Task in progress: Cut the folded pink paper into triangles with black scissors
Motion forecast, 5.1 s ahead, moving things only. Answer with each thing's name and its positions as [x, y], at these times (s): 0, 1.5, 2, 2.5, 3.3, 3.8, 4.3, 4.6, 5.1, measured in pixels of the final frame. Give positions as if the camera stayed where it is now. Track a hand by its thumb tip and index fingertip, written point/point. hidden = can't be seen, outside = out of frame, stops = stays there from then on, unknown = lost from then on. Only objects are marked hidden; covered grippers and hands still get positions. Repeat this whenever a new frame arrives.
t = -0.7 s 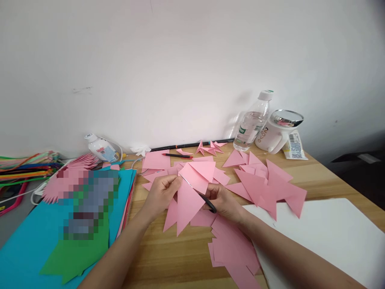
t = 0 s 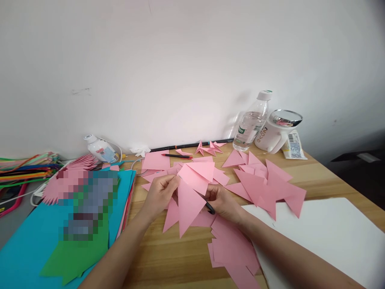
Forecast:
black-handled scissors: [206, 203] [200, 189] [203, 212] [199, 211] [200, 210] [214, 178] [208, 182] [212, 180] [209, 184]
pink paper offcut: [199, 173] [199, 169] [232, 189] [232, 189] [232, 189] hidden hidden hidden hidden
folded pink paper sheet: hidden hidden hidden hidden [178, 165] [192, 179] [190, 179] [190, 179] [189, 175]
right hand: [197, 210]/[200, 205] [199, 192]/[199, 192] [192, 219]/[194, 221] [193, 216]/[191, 215] [199, 227]/[196, 217] [203, 185]/[207, 176] [197, 193]/[199, 178] [198, 191]/[201, 179] [194, 195]/[198, 185]

